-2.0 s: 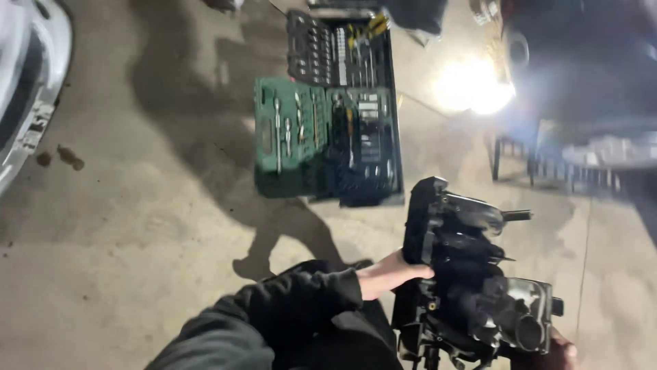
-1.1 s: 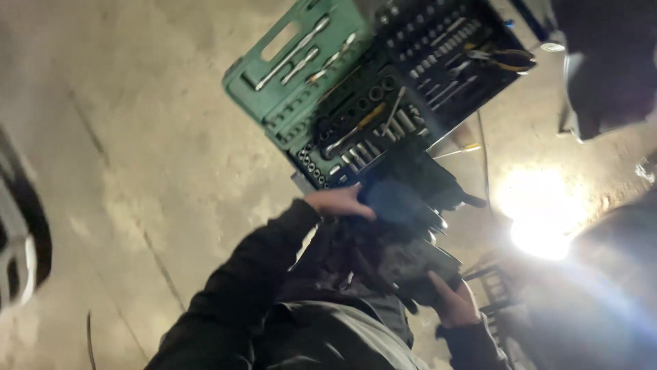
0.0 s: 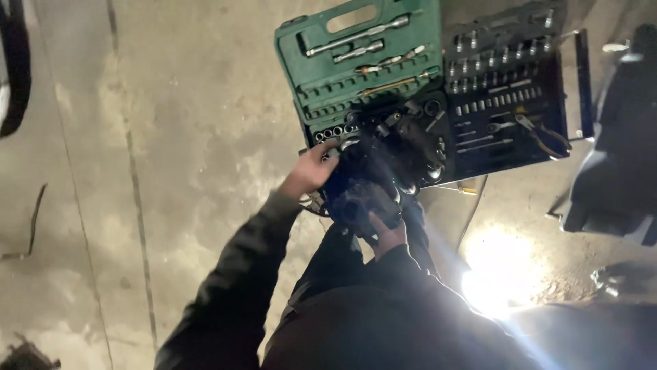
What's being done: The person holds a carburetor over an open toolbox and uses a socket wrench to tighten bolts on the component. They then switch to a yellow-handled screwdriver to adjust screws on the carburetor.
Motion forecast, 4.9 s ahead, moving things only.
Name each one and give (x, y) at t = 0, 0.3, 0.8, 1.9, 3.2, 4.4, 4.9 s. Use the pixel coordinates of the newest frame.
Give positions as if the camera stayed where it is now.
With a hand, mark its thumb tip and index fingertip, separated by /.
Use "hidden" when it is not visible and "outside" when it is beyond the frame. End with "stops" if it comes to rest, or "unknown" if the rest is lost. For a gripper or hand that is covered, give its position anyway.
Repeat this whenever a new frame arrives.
black intake manifold with metal throttle body: (380, 170) (376, 165) (391, 158) (386, 154) (364, 173) (346, 188) (342, 190)
small chrome socket: hidden (517, 97) (517, 97) (517, 97) hidden (392, 207) (361, 202)
left hand: (337, 162)/(339, 147) (368, 238)/(345, 187) (376, 220)/(341, 177) (379, 214)/(339, 174) (376, 221)/(331, 185) (373, 225)/(325, 193) (374, 226)/(326, 192)
right hand: (370, 216)/(379, 206) (364, 213)/(381, 206) (428, 238)/(421, 226) (502, 109)/(507, 97) (516, 97)/(517, 91) (395, 216)/(387, 207) (362, 202)/(357, 196)

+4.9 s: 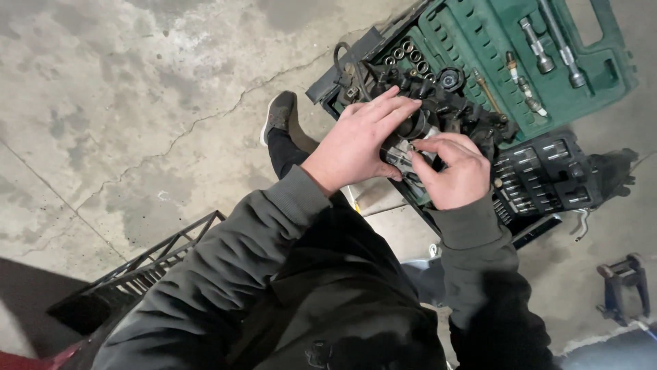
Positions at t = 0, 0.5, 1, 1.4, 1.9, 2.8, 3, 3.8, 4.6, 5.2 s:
black intake manifold with metal throttle body: (429, 121) (442, 124) (469, 140) (469, 142) (464, 137) (458, 140) stops
small chrome socket: (413, 152) (417, 146) (473, 187) (495, 204) (492, 198) stops
left hand: (394, 183)/(418, 102) (398, 181)/(425, 103) (409, 178)/(438, 105) (409, 181)/(438, 108) (404, 178)/(433, 103) (398, 178)/(430, 107) (402, 180)/(430, 106) (397, 179)/(425, 106) stops
right hand: (414, 154)/(421, 143) (417, 152)/(423, 141) (494, 210)/(505, 203) (493, 206)/(498, 209) (487, 199)/(491, 201) stops

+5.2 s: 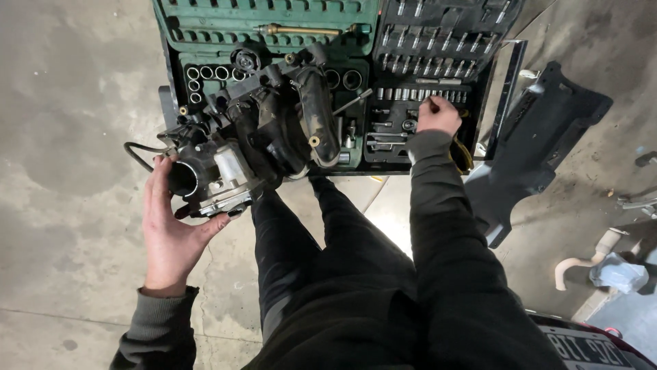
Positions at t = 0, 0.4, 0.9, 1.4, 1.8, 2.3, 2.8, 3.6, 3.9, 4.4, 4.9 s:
black intake manifold with metal throttle body: (249, 132) (243, 139) (234, 141) (233, 143) (218, 151) (191, 164) (180, 166) (248, 129) (261, 129) stops
small chrome socket: (434, 94) (431, 94) (427, 94) (422, 94) (363, 175) (154, 212) (148, 218) (184, 201) (212, 192) (207, 187) (205, 187)
left hand: (232, 215)/(166, 157) (228, 215)/(159, 158) (225, 218)/(155, 157) (229, 218)/(158, 157) (225, 220)/(150, 163) (216, 224)/(137, 170) (216, 226)/(137, 172) (214, 199)/(187, 169) (213, 196)/(204, 184) (211, 193)/(202, 187) (207, 192)/(200, 186)
right hand: (428, 99)/(434, 96) (428, 98)/(439, 83) (431, 99)/(440, 90) (429, 98)/(435, 94) (385, 166)/(385, 148) (214, 191)/(203, 182) (207, 190)/(201, 181) (196, 192)/(208, 176) (252, 187)/(256, 176) (418, 134)/(421, 115) (416, 129)/(423, 116)

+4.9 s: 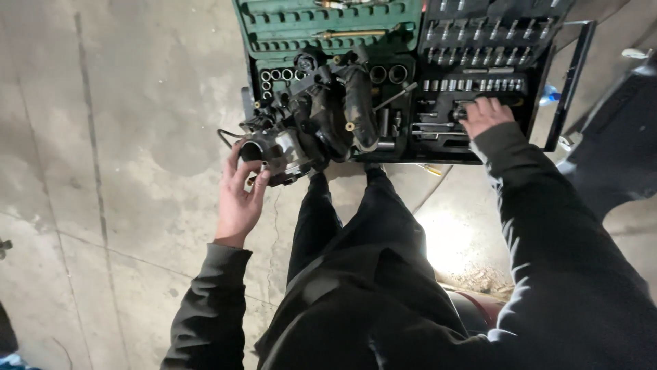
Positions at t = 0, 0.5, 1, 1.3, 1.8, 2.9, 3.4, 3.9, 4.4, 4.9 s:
black intake manifold with metal throttle body: (305, 121) (301, 128) (280, 140) (273, 144) (264, 152) (260, 146) (267, 145) (265, 147) (254, 150) (255, 152)
small chrome socket: (264, 165) (260, 166) (261, 175) (260, 178) (256, 177) (265, 191) (289, 172) hidden hidden hidden
ratchet wrench with yellow and black handle: (476, 114) (532, 108) (296, 182) (294, 183) (288, 183) (299, 208) (322, 177) (297, 144) (307, 139) (307, 138)
left hand: (266, 170)/(262, 166) (264, 172)/(257, 163) (255, 181)/(254, 169) (256, 183)/(256, 170) (256, 187)/(250, 174) (257, 192)/(235, 155) (264, 191)/(228, 143) (270, 189)/(234, 144) (269, 198)/(233, 145) (267, 196)/(233, 146)
right hand: (460, 122)/(469, 108) (559, 88)/(531, 84) (280, 165)/(267, 164) (270, 169)/(260, 163) (266, 171)/(256, 161) (278, 210)/(273, 185) (296, 177)/(294, 159) (265, 159)/(281, 146) (274, 159)/(292, 146) (274, 163)/(292, 146)

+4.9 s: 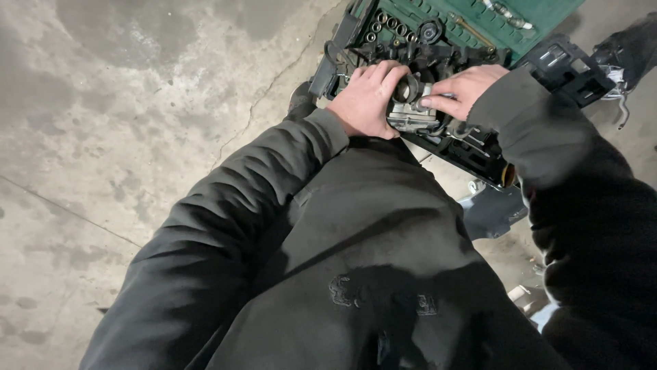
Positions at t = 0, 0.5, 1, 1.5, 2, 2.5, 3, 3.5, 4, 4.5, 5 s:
black intake manifold with metal throttle body: (426, 87) (427, 88) (427, 88) (425, 88) (422, 95) (433, 87) (440, 86) (433, 85) (433, 88) (435, 88) (438, 90)
ratchet wrench with yellow and black handle: (445, 99) (439, 114) (437, 115) (436, 109) (441, 117) (467, 120) (445, 107) (443, 101) (446, 102) (444, 106) (455, 96)
left hand: (393, 134)/(406, 69) (395, 129)/(406, 68) (395, 131)/(407, 67) (393, 135)/(402, 72) (396, 139)/(416, 85) (401, 136)/(422, 80) (404, 134)/(424, 78) (397, 139)/(422, 78) (394, 143)/(423, 82) (400, 136)/(425, 84) (399, 142)/(429, 84)
right hand: (424, 106)/(432, 98) (420, 112)/(435, 114) (427, 110)/(427, 88) (424, 116)/(426, 96) (426, 130)/(431, 105) (460, 119)/(461, 111) (446, 102)/(444, 101) (440, 94)/(441, 100) (441, 99)/(440, 105) (446, 99)/(438, 115) (447, 95)/(441, 109)

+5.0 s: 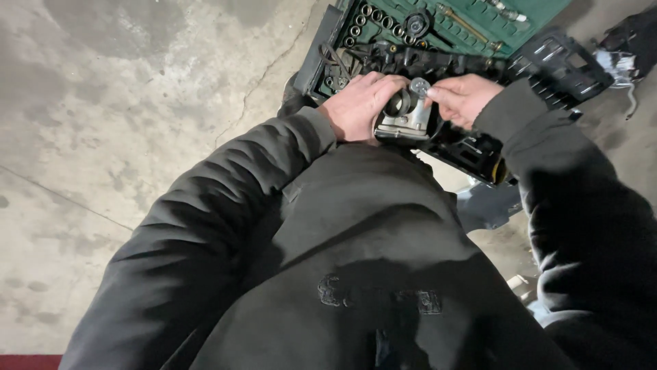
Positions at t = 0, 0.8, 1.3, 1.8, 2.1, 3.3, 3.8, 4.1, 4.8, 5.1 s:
black intake manifold with metal throttle body: (419, 90) (422, 93) (421, 94) (421, 100) (426, 97) (434, 105) (436, 105) (428, 110) (410, 102) (411, 99)
ratchet wrench with yellow and black handle: (439, 95) (434, 107) (436, 113) (441, 101) (443, 119) (452, 116) (444, 155) (441, 155) (394, 159) (391, 157)
left hand: (379, 144)/(408, 84) (376, 145)/(405, 90) (380, 141)/(412, 93) (380, 134)/(418, 99) (384, 135)/(421, 96) (388, 151)/(424, 99) (380, 152)/(416, 93) (373, 151)/(396, 90) (372, 141)/(390, 87) (368, 135)/(392, 85)
right hand: (431, 93)/(425, 108) (419, 113)/(422, 110) (435, 123)/(441, 118) (450, 110)/(447, 109) (431, 130)/(442, 120) (431, 114)/(444, 99) (430, 145)/(434, 137) (431, 146)/(431, 143) (403, 143)/(388, 147) (401, 143)/(388, 144)

